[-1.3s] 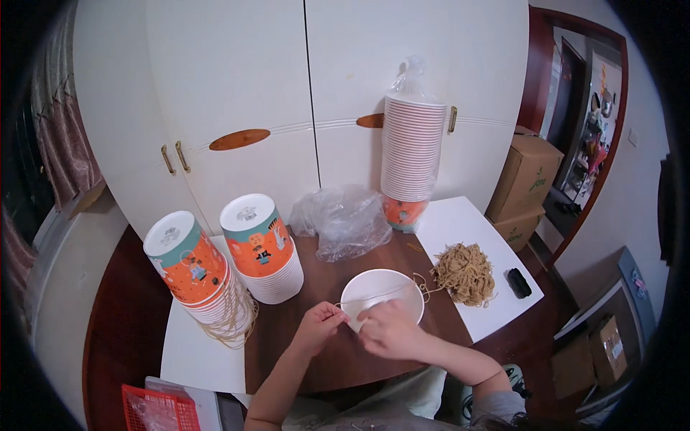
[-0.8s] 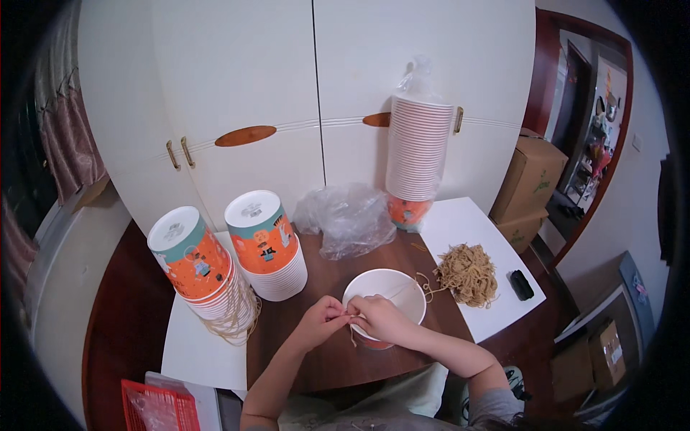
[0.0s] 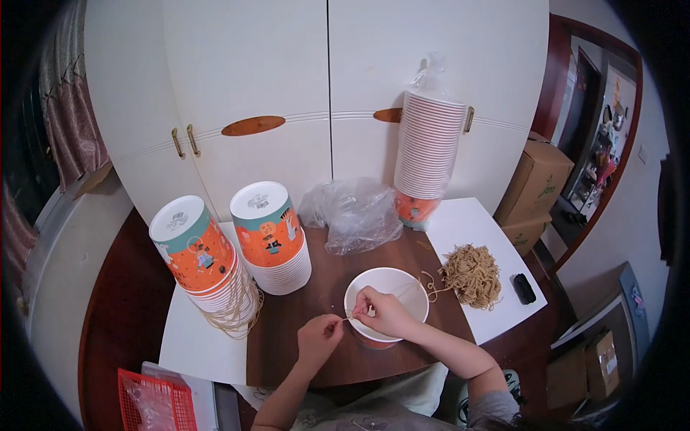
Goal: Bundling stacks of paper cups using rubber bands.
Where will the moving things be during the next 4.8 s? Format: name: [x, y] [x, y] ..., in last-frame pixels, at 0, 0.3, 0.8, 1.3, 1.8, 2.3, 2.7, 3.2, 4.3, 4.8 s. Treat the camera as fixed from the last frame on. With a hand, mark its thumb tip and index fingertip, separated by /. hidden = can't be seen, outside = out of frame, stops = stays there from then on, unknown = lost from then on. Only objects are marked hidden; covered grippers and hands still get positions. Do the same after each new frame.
left hand: [342, 325]/[340, 320] [343, 320]/[343, 316] [345, 320]/[342, 321] [348, 319]/[342, 316] [337, 327]/[336, 320] [343, 318]/[348, 318] [345, 315]/[345, 313] [348, 318]/[346, 315] [351, 318]/[352, 312] [354, 317]/[354, 310]

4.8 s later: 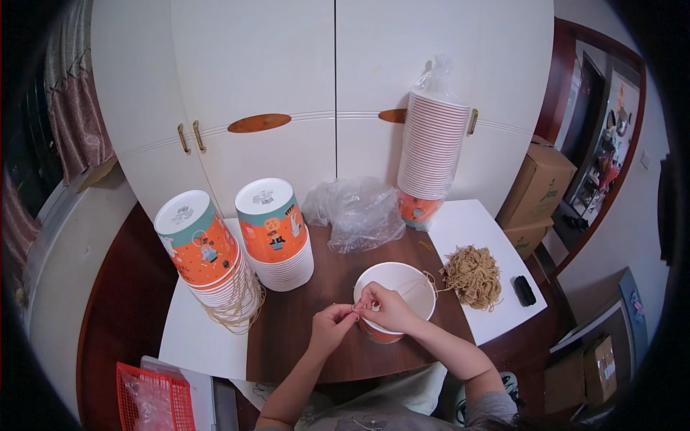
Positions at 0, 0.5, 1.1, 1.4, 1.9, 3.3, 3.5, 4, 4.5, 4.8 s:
open orange paper cup with white interior: [395, 300] [395, 300] [393, 302] [393, 302] [393, 301] [391, 302] [385, 305] stops
piece of tan twine: [388, 300] [388, 300] [388, 301] [389, 301] [389, 300] [387, 299] [381, 304] [377, 306] stops
left hand: [355, 314]/[355, 307] [354, 313]/[355, 309] [352, 313]/[357, 312] [350, 316]/[355, 310] [360, 315]/[358, 309] [355, 313]/[357, 311] [355, 310]/[356, 309] [350, 307]/[349, 305] [339, 303]/[338, 303] [344, 313]/[341, 309]

